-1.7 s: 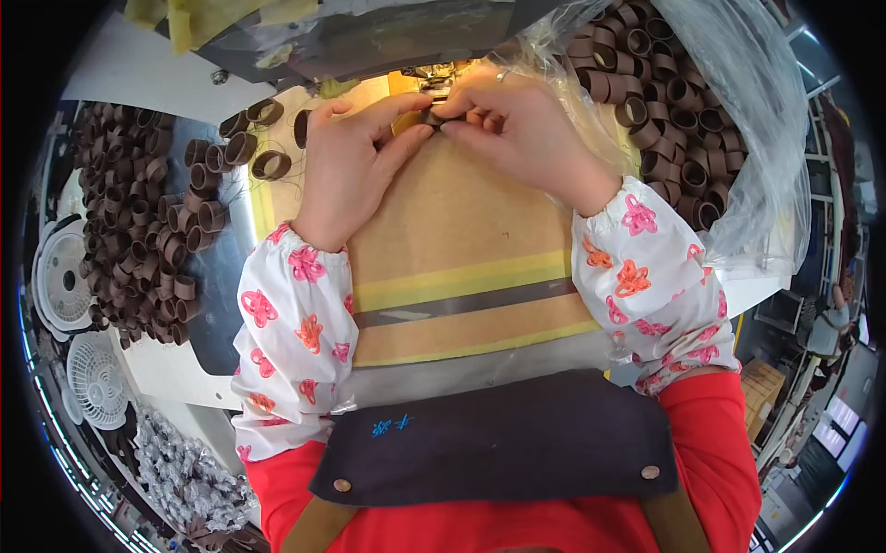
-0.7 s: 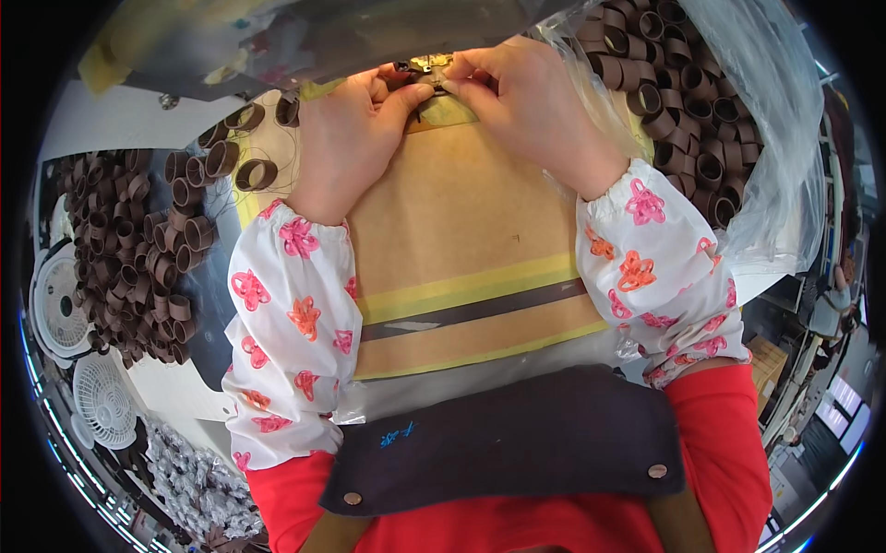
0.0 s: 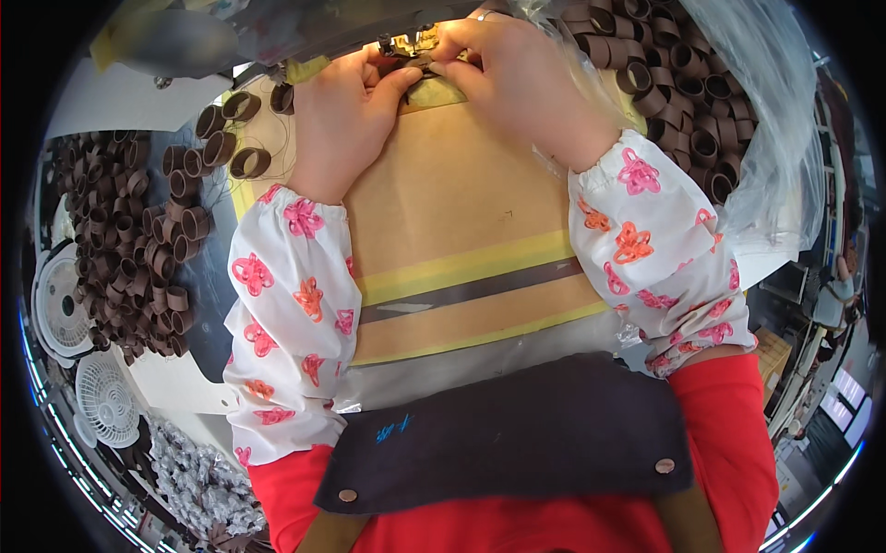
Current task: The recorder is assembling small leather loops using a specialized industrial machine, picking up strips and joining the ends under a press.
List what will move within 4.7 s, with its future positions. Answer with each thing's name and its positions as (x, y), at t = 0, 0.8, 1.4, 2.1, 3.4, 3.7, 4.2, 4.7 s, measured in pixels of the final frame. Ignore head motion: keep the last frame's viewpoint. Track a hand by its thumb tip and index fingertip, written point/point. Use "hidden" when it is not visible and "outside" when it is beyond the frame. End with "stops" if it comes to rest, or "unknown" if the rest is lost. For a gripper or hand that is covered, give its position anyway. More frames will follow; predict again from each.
brown leather loop: (419, 65) (291, 150) (275, 118) (275, 118) (275, 118) (275, 118) (275, 118) hidden
brown leather loop: hidden hidden (430, 84) (412, 70) (416, 69) (416, 66) (421, 100) (436, 103)
left hand: (411, 73)/(386, 72) (270, 139)/(259, 135) (398, 90)/(385, 70) (411, 75)/(391, 71) (405, 75)/(385, 72) (413, 73)/(386, 69) (439, 118)/(419, 114) (404, 101)/(396, 91)
right hand: (443, 65)/(450, 59) (671, 60)/(661, 52) (444, 89)/(441, 65) (446, 69)/(451, 62) (440, 65)/(448, 65) (439, 65)/(447, 62) (431, 99)/(434, 91) (441, 120)/(431, 106)

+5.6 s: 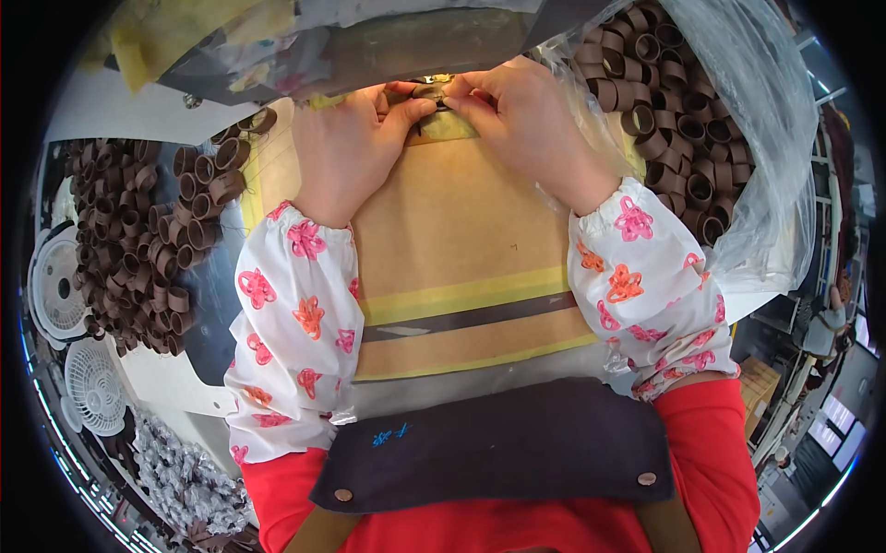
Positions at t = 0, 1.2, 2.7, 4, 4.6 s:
brown leather loop: (435, 98) (424, 93) (251, 191) stops
brown leather loop: hidden hidden (434, 125) (435, 98) (438, 96)
left hand: (426, 100)/(397, 104) (422, 102)/(389, 98) (417, 128)/(411, 116) (428, 104)/(403, 96) (422, 100)/(403, 94)
right hand: (461, 100)/(470, 92) (445, 96)/(456, 93) (454, 125)/(455, 102) (461, 98)/(475, 98) (460, 97)/(469, 94)

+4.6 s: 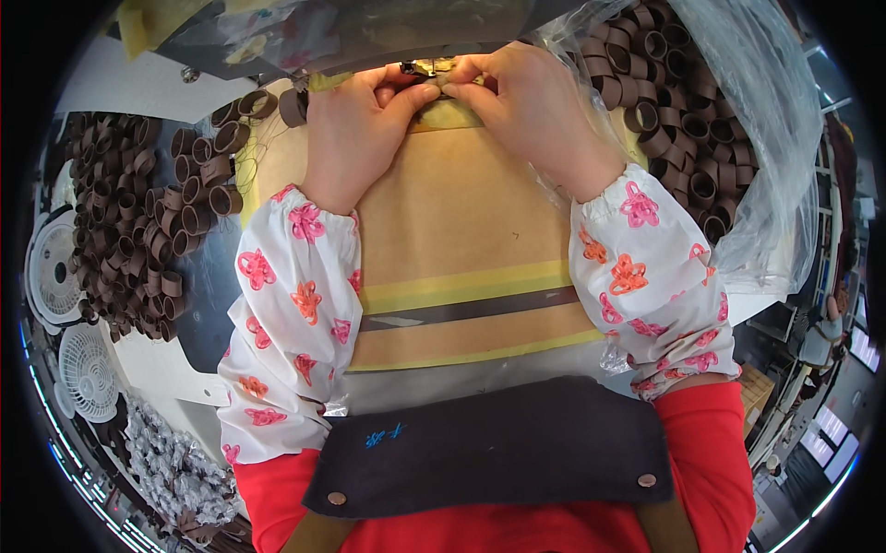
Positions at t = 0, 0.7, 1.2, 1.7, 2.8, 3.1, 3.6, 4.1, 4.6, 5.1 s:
brown leather loop: (439, 86) (440, 139) (424, 149) (408, 159) (425, 95) (431, 89) (433, 81) (437, 86) (437, 88) (318, 106)
left hand: (423, 89)/(403, 83) (431, 140)/(405, 133) (413, 112)/(429, 113) (391, 134)/(393, 121) (424, 116)/(407, 97) (430, 101)/(410, 92) (424, 95)/(403, 83) (419, 92)/(401, 85) (423, 93)/(404, 82) (339, 149)/(326, 165)
right hand: (461, 87)/(471, 84) (455, 136)/(464, 125) (435, 192)/(426, 186) (450, 153)/(442, 142) (454, 110)/(452, 100) (459, 101)/(462, 93) (467, 88)/(473, 84) (462, 87)/(470, 87) (460, 85)/(469, 89) (470, 105)/(482, 93)

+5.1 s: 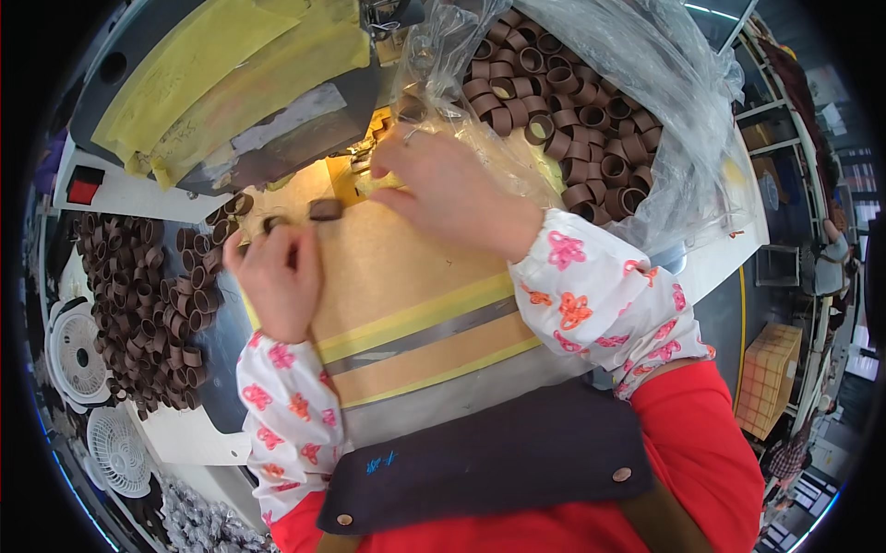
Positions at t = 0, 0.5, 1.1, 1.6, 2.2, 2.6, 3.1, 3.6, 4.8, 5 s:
brown leather loop: hidden hidden (385, 174) (393, 179) (391, 181) (379, 178) (373, 176) (367, 163) stops
left hand: (306, 229)/(300, 243) (352, 196)/(335, 164) (372, 198)/(366, 185) (381, 201)/(370, 189) (381, 199)/(374, 192) (373, 195)/(367, 191) (365, 190)/(357, 177) (362, 171)/(351, 165) stops
right hand: (393, 171)/(399, 159) (543, 49)/(538, 37) (396, 168)/(395, 159) (395, 176)/(395, 158) (403, 174)/(389, 163) (390, 196)/(383, 172) (393, 187)/(387, 168) (386, 162)/(394, 157) stops

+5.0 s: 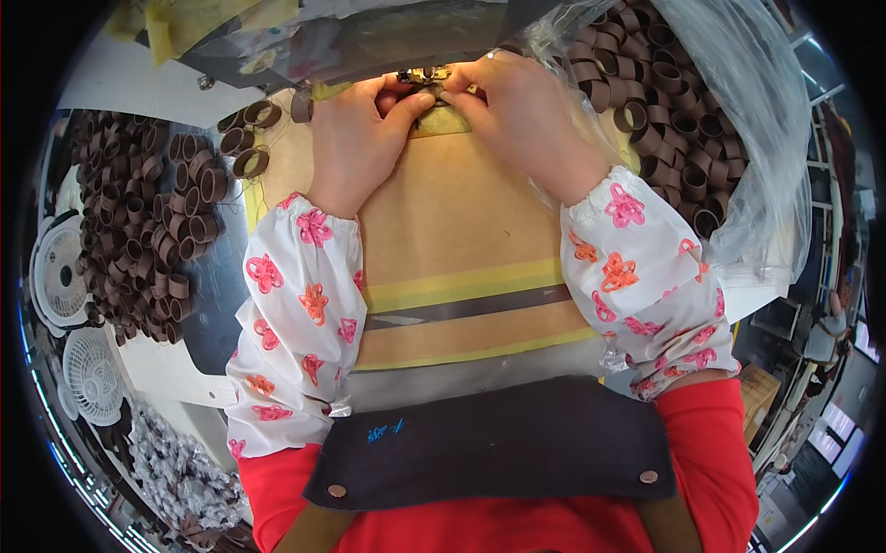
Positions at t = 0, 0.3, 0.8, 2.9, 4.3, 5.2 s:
brown leather loop: (433, 94) (433, 98) (431, 124) (431, 92) (295, 111) (295, 111)
brown leather loop: hidden hidden hidden hidden (544, 48) (433, 105)
left hand: (424, 96)/(405, 91) (427, 112)/(403, 102) (428, 117)/(424, 120) (418, 97)/(401, 83) (408, 115)/(393, 88) (424, 119)/(412, 99)
right hand: (456, 91)/(468, 92) (454, 113)/(463, 103) (449, 136)/(447, 124) (452, 98)/(470, 93) (571, 73)/(555, 54) (457, 118)/(456, 107)

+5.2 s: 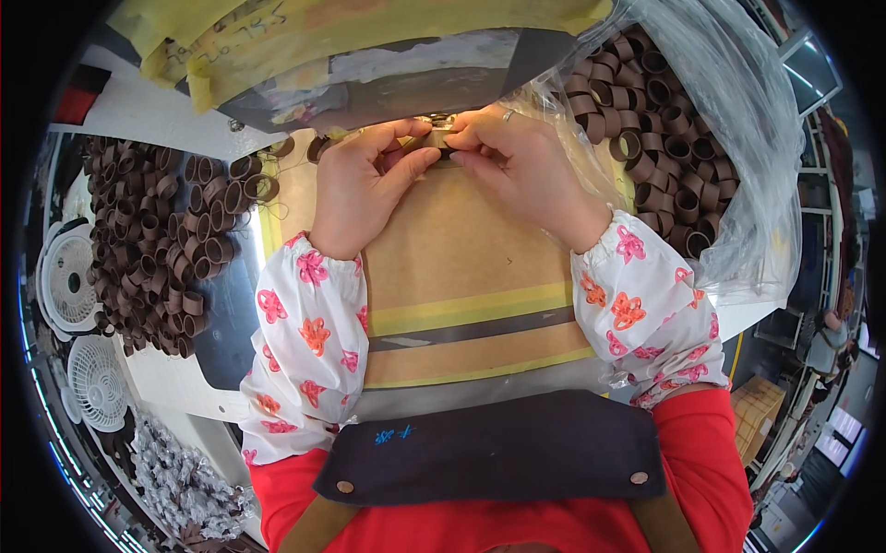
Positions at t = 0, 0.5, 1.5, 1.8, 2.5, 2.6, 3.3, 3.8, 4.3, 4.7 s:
brown leather loop: (439, 141) (441, 128) (433, 128) (436, 123) (433, 157) (433, 152) (438, 149) (439, 129) stops
left hand: (430, 154)/(419, 134) (430, 136)/(407, 133) (426, 133)/(408, 127) (432, 131)/(408, 129) (446, 184)/(428, 180) (432, 167)/(426, 164) (430, 165)/(418, 151) (430, 136)/(413, 126) (430, 132)/(410, 123) (421, 130)/(408, 119)
right hand: (461, 154)/(460, 143) (462, 132)/(469, 126) (456, 132)/(463, 130) (457, 129)/(469, 127) (449, 169)/(450, 159) (447, 174)/(445, 165) (461, 159)/(464, 148) (463, 129)/(471, 127) stops

